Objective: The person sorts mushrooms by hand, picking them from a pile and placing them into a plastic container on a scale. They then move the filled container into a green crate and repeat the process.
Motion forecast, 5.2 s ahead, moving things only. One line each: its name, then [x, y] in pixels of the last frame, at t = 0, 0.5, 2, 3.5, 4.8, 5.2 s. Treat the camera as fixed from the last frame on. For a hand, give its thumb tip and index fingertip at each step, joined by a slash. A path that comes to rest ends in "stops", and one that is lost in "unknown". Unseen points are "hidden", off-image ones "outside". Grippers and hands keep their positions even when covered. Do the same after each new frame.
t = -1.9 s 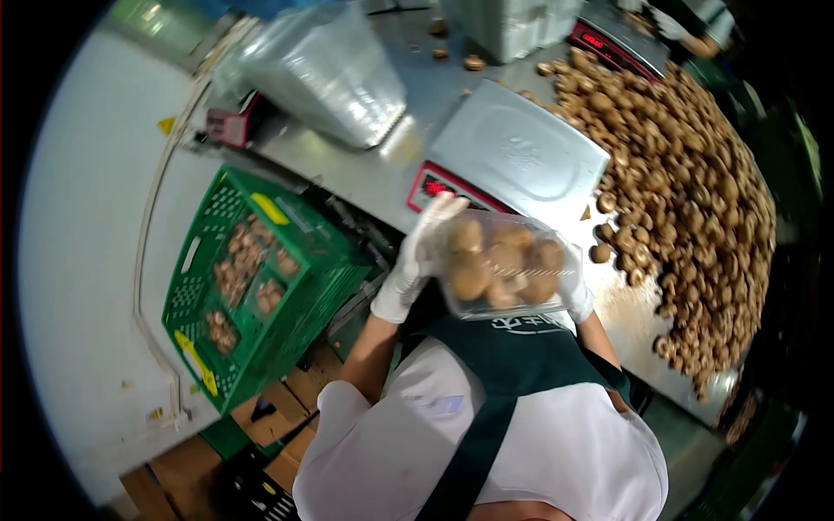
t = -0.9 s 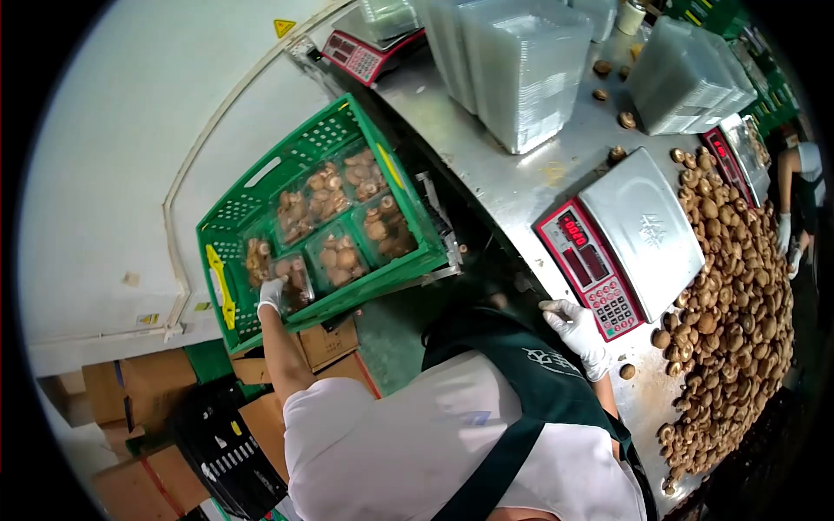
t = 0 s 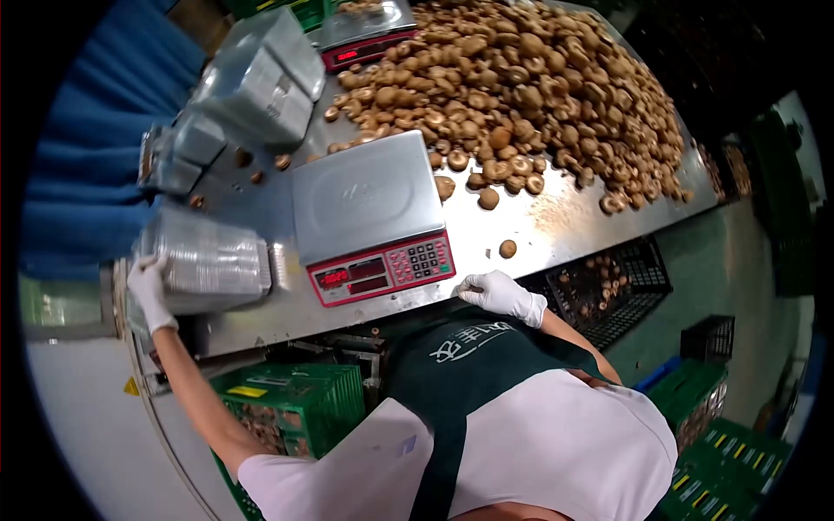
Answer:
open clear plastic clamshell container: [147, 260] [133, 253] [384, 169] stops
left hand: [161, 254]/[159, 257] [120, 257]/[123, 261] [524, 190]/[514, 169] [490, 155]/[491, 132] [510, 178]/[522, 178] [499, 200]/[519, 201]
right hand: [460, 296]/[461, 293] [510, 255]/[508, 253] [548, 146]/[545, 131] [547, 180]/[536, 171] [529, 193]/[525, 163] [536, 185]/[523, 183]

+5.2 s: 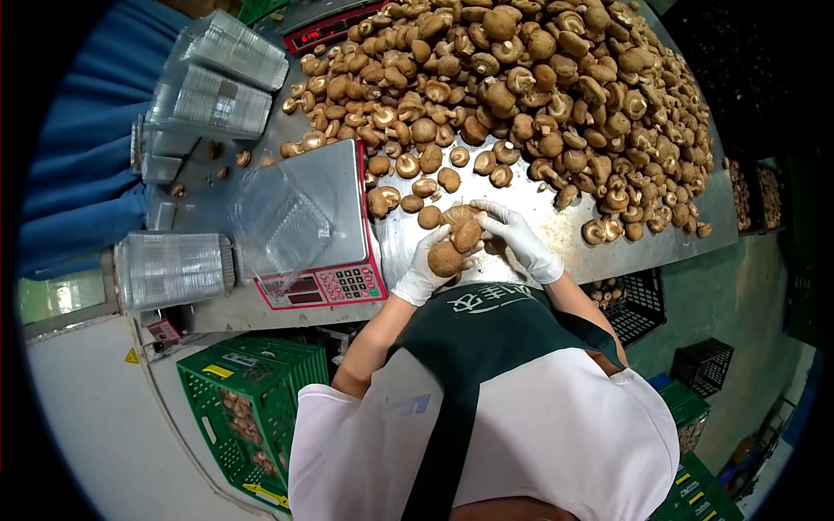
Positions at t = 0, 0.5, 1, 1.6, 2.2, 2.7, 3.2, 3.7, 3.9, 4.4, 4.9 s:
bunch of three brown mushrooms: [456, 238] [284, 236] stops
handful of small brown mushrooms: [473, 239] [473, 239] [473, 239] [474, 237] [533, 269] hidden hidden hidden hidden hidden hidden
brown mushroom: hidden [513, 209] [507, 210] [497, 220] hidden hidden hidden hidden hidden hidden hidden
heap of brown mushrooms: hidden hidden hidden hidden hidden hidden [512, 52] [482, 64] [458, 101] [455, 215] [458, 237]
left hand: [439, 225]/[468, 224] [259, 234]/[268, 205] [375, 218]/[370, 201] [455, 282]/[445, 237] [532, 284]/[533, 257] [562, 215]/[565, 196] [511, 86]/[504, 17] [480, 83]/[472, 22] [455, 114]/[451, 60] [455, 228]/[450, 198] [455, 275]/[445, 230]
right hand: [480, 216]/[472, 206] [516, 209]/[519, 200] [497, 215]/[504, 195] [484, 229]/[491, 210] [546, 275]/[542, 259] [588, 252]/[593, 234] [521, 78]/[534, 24] [492, 90]/[496, 46] [480, 113]/[466, 82] [484, 232]/[465, 210] [569, 244]/[578, 229]

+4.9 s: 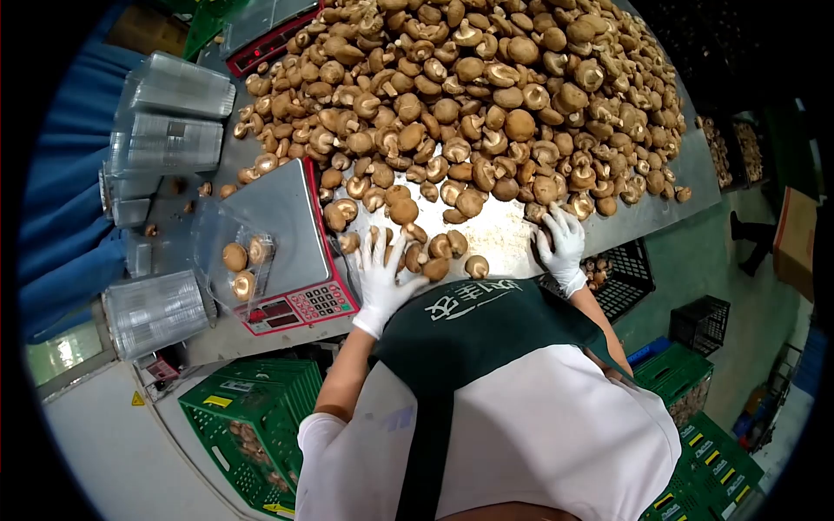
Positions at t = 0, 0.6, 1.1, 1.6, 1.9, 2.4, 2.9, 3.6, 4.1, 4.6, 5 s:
handful of brown mushrooms: hidden hidden hidden hidden hidden hidden hidden hidden [430, 233] [515, 234] hidden
left hand: [422, 278]/[405, 235] [406, 269]/[398, 240] [436, 246]/[437, 217] [416, 251]/[412, 231] [382, 208]/[366, 187] [402, 204]/[397, 177] [378, 200]/[380, 183] [444, 205]/[446, 179] [389, 221]/[382, 211] [520, 258]/[505, 211] [517, 211]/[517, 187]
right hand: [537, 230]/[544, 214] [497, 208]/[495, 194] [471, 236]/[467, 211] [473, 211]/[468, 207] [426, 195]/[422, 187] [506, 211]/[488, 192] [420, 153]/[417, 131] [471, 178]/[471, 164] [436, 244]/[428, 223] [508, 250]/[503, 235] [631, 263]/[634, 232]

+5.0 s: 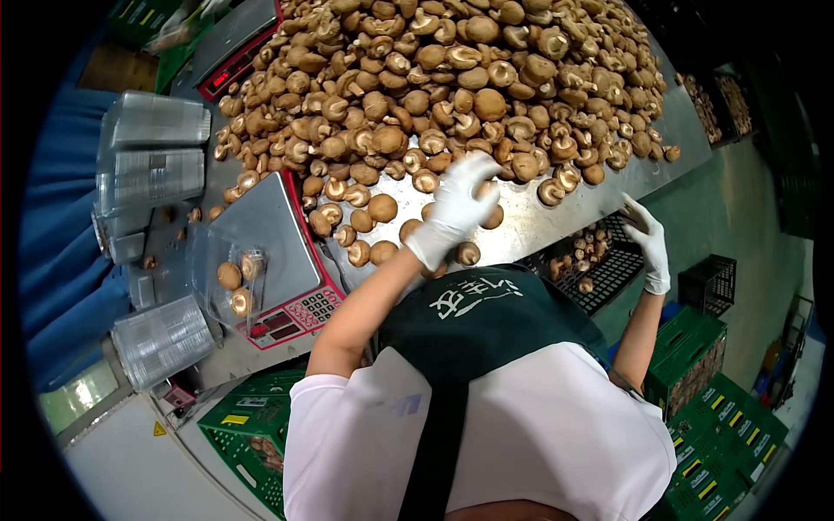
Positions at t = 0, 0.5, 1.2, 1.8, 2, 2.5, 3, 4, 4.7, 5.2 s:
left hand: [498, 191]/[494, 167] [406, 217]/[395, 190] [408, 245]/[401, 225] [398, 223]/[380, 193] [441, 228]/[435, 198] [367, 202]/[387, 204] [470, 238]/[452, 194] [398, 252]/[390, 233] [435, 253]/[431, 226] [370, 253]/[365, 243]
right hand: [625, 229]/[625, 197] [434, 214]/[432, 166] [517, 197]/[516, 187] [502, 182]/[510, 160] [499, 184]/[505, 156] [502, 158]/[484, 157] [455, 209]/[439, 211] [474, 174]/[479, 167] [421, 154]/[417, 147] [387, 188]/[382, 178]

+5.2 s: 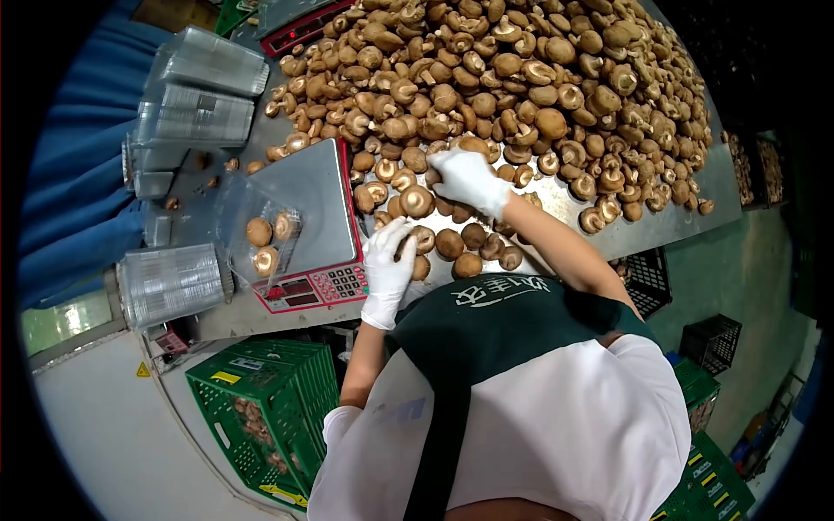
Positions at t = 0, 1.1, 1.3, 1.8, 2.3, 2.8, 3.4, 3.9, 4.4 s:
round brown mushroom: hidden hidden hidden hidden hidden [509, 223] [538, 213] [547, 209] [547, 209]
small brown mushroom: hidden hidden hidden hidden hidden hidden [519, 244] [519, 244] [567, 273]
double handful of brown mushrooms: hidden [457, 239] [457, 239] [452, 231] [451, 226] [438, 243] [471, 240] stops
left hand: [413, 239]/[409, 228] [430, 279]/[402, 230] [441, 272]/[416, 221] [432, 256]/[405, 219] [436, 245]/[406, 201] [449, 273]/[413, 220] [461, 274]/[439, 212] [469, 277]/[445, 210] [469, 275]/[442, 210]
right hand: [440, 180]/[437, 169] [527, 272]/[535, 216] [509, 271]/[516, 215] [513, 263]/[519, 208] [492, 263]/[493, 203] [453, 235]/[454, 220] [548, 209]/[533, 208] [528, 256]/[546, 218] [564, 284]/[566, 265]

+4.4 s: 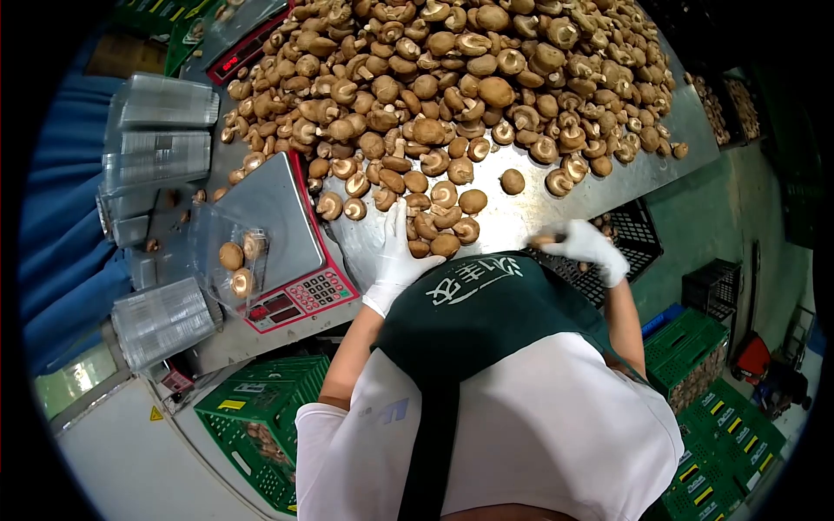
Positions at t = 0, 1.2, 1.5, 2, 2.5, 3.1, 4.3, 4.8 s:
open clear plastic clamshell container: [231, 255] [231, 255] [231, 255] [228, 265] [231, 258] [232, 262] [225, 272] [221, 267]
double handful of brown mushrooms: [439, 221] [431, 227] [354, 225] [225, 274] [229, 274] [233, 278] stops
large brown mushroom: hidden hidden hidden hidden hidden hidden [238, 252] [275, 224]
left hand: [440, 260]/[400, 200] [436, 262]/[401, 199] [373, 265]/[308, 205] [244, 294]/[193, 271] [223, 299]/[199, 271] [222, 297]/[198, 276] [218, 302]/[200, 281] [187, 285]/[198, 286]
right hand: [540, 253]/[540, 233] [452, 247]/[433, 197] [394, 235]/[351, 184] [251, 256]/[215, 243] [228, 240]/[228, 233] [233, 260]/[233, 247] [240, 262]/[233, 244] [272, 226]/[277, 204]

